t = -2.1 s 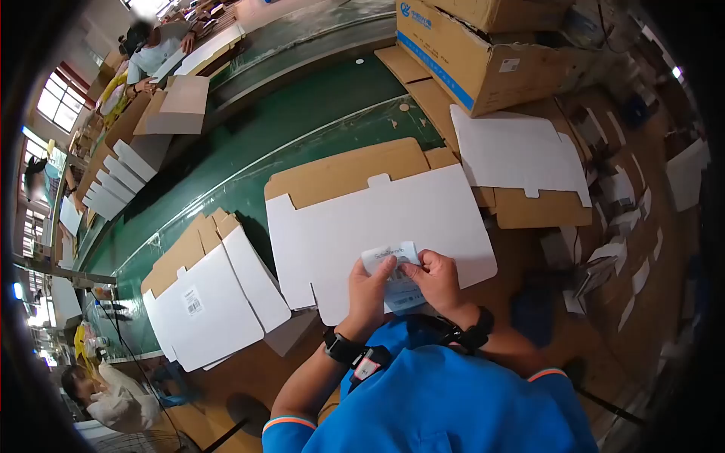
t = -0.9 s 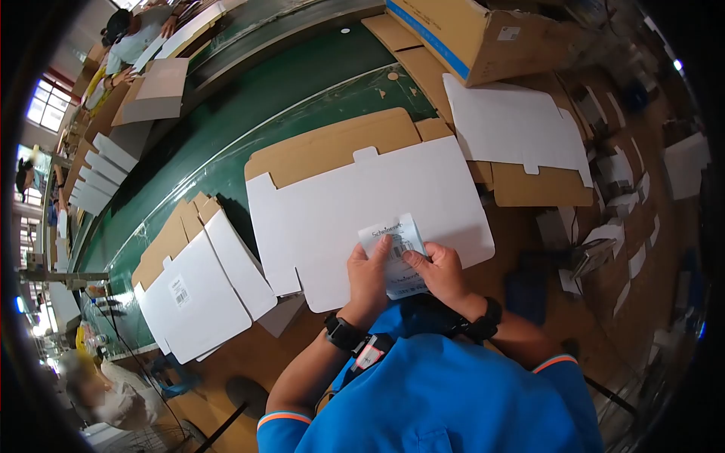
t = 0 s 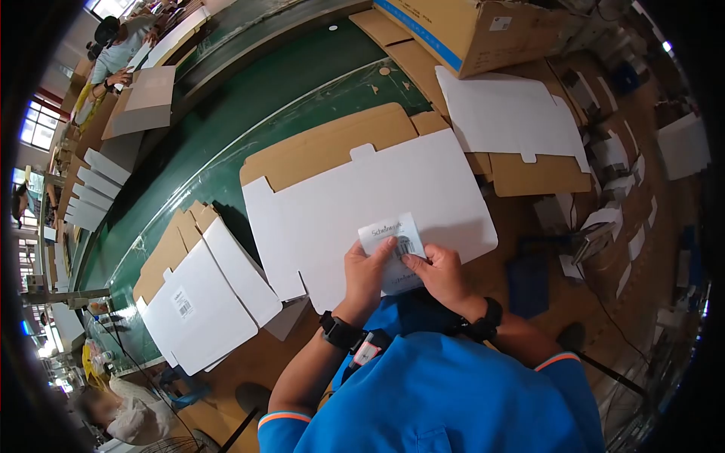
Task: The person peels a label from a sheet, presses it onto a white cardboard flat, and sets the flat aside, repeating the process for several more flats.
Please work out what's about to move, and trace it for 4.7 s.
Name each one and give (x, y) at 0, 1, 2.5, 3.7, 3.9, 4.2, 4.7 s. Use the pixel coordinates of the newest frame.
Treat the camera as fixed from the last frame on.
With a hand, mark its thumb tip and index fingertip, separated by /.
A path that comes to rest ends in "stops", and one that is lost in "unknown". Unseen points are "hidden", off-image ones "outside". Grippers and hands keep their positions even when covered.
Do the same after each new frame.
strip of barcode labels: (395, 258) (396, 240) (401, 243) (404, 250) (402, 248) (467, 261) (458, 210)
white barcode label: (390, 236) (389, 214) (380, 192) stops
left hand: (391, 240)/(390, 234) (369, 221)/(380, 222) (387, 220)/(381, 195) (389, 208)/(384, 183) (382, 210)/(382, 185) (407, 226)/(391, 189) (371, 208)/(356, 177)
right hand: (405, 257)/(406, 258) (409, 234)/(409, 240) (397, 206)/(401, 215) (397, 207)/(401, 216) (413, 265)/(414, 271) (479, 291)/(473, 285) (472, 214)/(465, 212)

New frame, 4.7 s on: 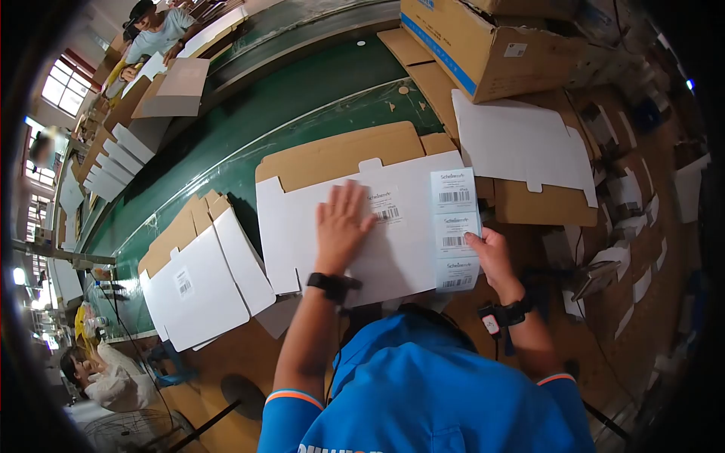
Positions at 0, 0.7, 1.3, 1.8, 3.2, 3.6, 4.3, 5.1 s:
strip of barcode labels: (454, 230) (467, 227) (380, 265) (369, 270) (401, 268) (380, 266) (372, 262) (383, 255)
white cardboard flat: (365, 213) (357, 220) (243, 249) (201, 277) stops
white barcode label: (384, 207) (380, 209) (238, 237) (194, 279) stops
white barcode label: (452, 188) (462, 190) (377, 229) (365, 242) (394, 255) (369, 247) (367, 246) (377, 233)
left hand: (371, 218)/(361, 188) (286, 278)/(269, 276) (174, 311)/(159, 301) (179, 285)/(172, 278) (386, 254)/(385, 249) (367, 246)/(362, 238) (370, 244)/(369, 239) (368, 229)/(374, 232)
right hand: (467, 235)/(461, 233) (482, 236)/(484, 226) (394, 286)/(392, 274) (388, 297)/(384, 290) (408, 251)/(415, 258) (383, 251)/(390, 258) (379, 257)/(383, 259) (397, 258)/(399, 265)

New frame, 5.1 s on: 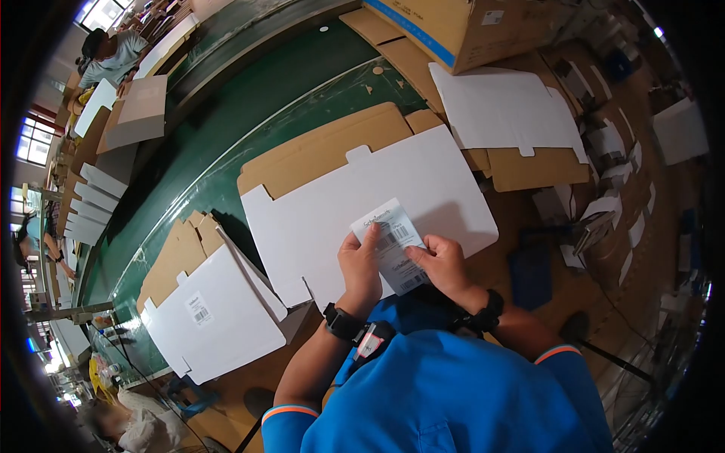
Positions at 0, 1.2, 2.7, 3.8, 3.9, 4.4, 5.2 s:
strip of barcode labels: (393, 248) (395, 231) (406, 246) (447, 202) (442, 204) (455, 187) (471, 162)
white barcode label: (383, 225) (383, 198) (380, 193) (375, 200) (373, 193) (379, 196) (385, 188)
white barcode label: hidden hidden hidden (434, 157) (428, 159) (444, 143) (462, 111)
left hand: (373, 224)/(379, 225) (358, 238)/(357, 227) (394, 209)/(384, 184) (433, 227)/(410, 184) (422, 222)/(400, 181) (297, 288)/(264, 286) (294, 286)/(268, 275)
right hand: (408, 248)/(410, 254) (399, 210)/(400, 217) (398, 207)/(410, 218) (463, 211)/(458, 207) (460, 214)/(457, 210) (476, 197)/(476, 186) (484, 169)/(485, 164)

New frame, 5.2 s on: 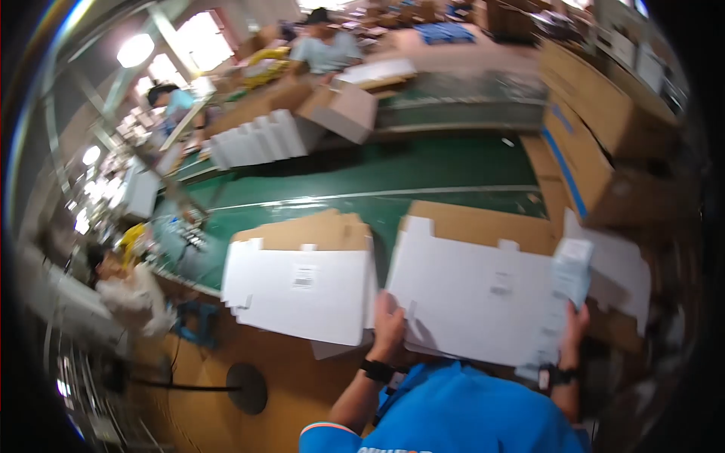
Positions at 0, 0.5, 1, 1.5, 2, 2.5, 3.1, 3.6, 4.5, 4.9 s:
strip of barcode labels: (563, 294) (528, 287) (495, 302) (487, 312) (500, 332) (489, 332) (485, 332) (485, 334) (483, 328) (492, 323)
white cardboard flat: (476, 283) (423, 256) (298, 279) (312, 264) stops
white barcode label: (502, 283) (457, 264) (296, 277) (307, 259) stops
white barcode label: (574, 255) (549, 235) (501, 266) (481, 285) (501, 316) (489, 315) (484, 316) (484, 317) (486, 313) (496, 304)
left hand: (402, 309)/(386, 291) (375, 319)/(382, 305) (263, 311)/(266, 315) (487, 292)/(490, 291) (502, 314)/(500, 311) (492, 315)/(491, 311) (482, 311)/(484, 312) (485, 314)/(485, 311) (488, 311)/(486, 306) (487, 301)/(488, 302)
right hand: (569, 303)/(571, 301) (537, 292)/(538, 287) (503, 318)/(503, 313) (495, 339)/(496, 329) (509, 319)/(512, 321) (494, 325)/(498, 325) (496, 312)/(497, 315) (495, 314)/(498, 319) (492, 324)/(490, 327) (501, 322)/(497, 323)

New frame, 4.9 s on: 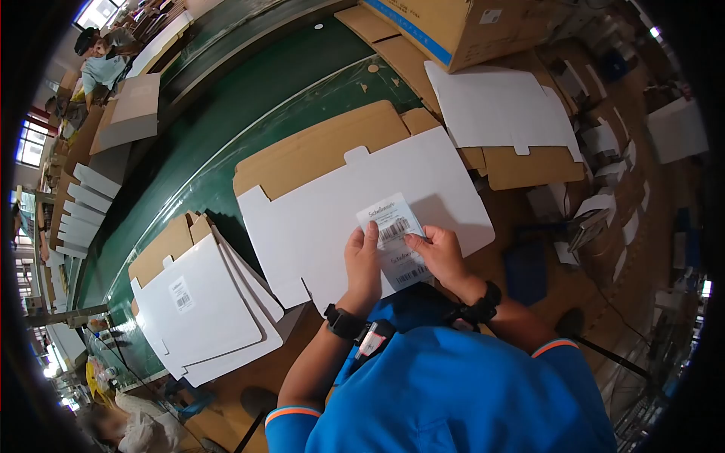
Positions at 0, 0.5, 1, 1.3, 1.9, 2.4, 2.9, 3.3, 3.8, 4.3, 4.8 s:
strip of barcode labels: (397, 243) (391, 231) (394, 232) (402, 244) (405, 249) (406, 252) (437, 264) (448, 203) (446, 202) (460, 193) (473, 201)
white cardboard flat: (360, 204) (360, 204) (360, 204) (360, 204) (360, 204) (360, 204) (360, 204) (360, 204) (360, 204) (358, 210) (345, 213)
white barcode label: (387, 219) (378, 198) (375, 197) (377, 194) (377, 193) (380, 193) (387, 196) (377, 198) stops
left hand: (374, 224)/(377, 220) (363, 244)/(358, 230) (374, 238)/(369, 217) (386, 222)/(378, 196) (393, 214)/(380, 190) (391, 210)/(378, 184) (389, 224)/(378, 189) (429, 222)/(402, 184) (429, 215)/(413, 179) (295, 283)/(269, 283) (251, 293)/(237, 279)
right hand: (406, 236)/(403, 238) (394, 211)/(393, 215) (393, 208)/(393, 215) (393, 208)/(393, 213) (395, 207)/(394, 212) (396, 208)/(398, 215) (464, 298)/(459, 293) (464, 213)/(459, 209) (462, 212)/(459, 208) (479, 206)/(480, 198) (487, 203)/(481, 193)

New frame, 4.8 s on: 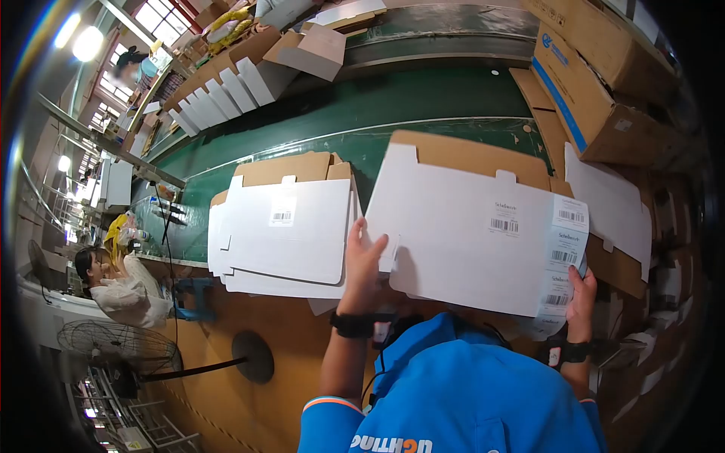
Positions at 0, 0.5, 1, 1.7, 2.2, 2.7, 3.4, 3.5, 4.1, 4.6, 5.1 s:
strip of barcode labels: (563, 260) (467, 247) (491, 272) (509, 282) (494, 281) (487, 277) (490, 271) (491, 274) (494, 254) (495, 255) (499, 266)
white cardboard flat: (467, 224) (344, 208) (303, 223) stops
white barcode label: (505, 219) (340, 200) (297, 218) stops
left hand: (378, 233)/(366, 220) (291, 260)/(300, 255) (317, 252)/(324, 266) (509, 269)/(507, 266) (492, 265)/(492, 264) (484, 262)/(484, 259) (487, 251)/(489, 253) (487, 250)/(489, 252) (467, 248)/(469, 242) (487, 250)/(491, 229) (497, 243)/(501, 221)
right hand: (572, 266)/(571, 258) (481, 257)/(483, 244) (503, 294)/(505, 279) (522, 271)/(522, 274) (504, 268)/(506, 276) (496, 267)/(499, 277) (497, 276)/(495, 276) (498, 279)/(496, 281) (503, 239)/(499, 245) stops

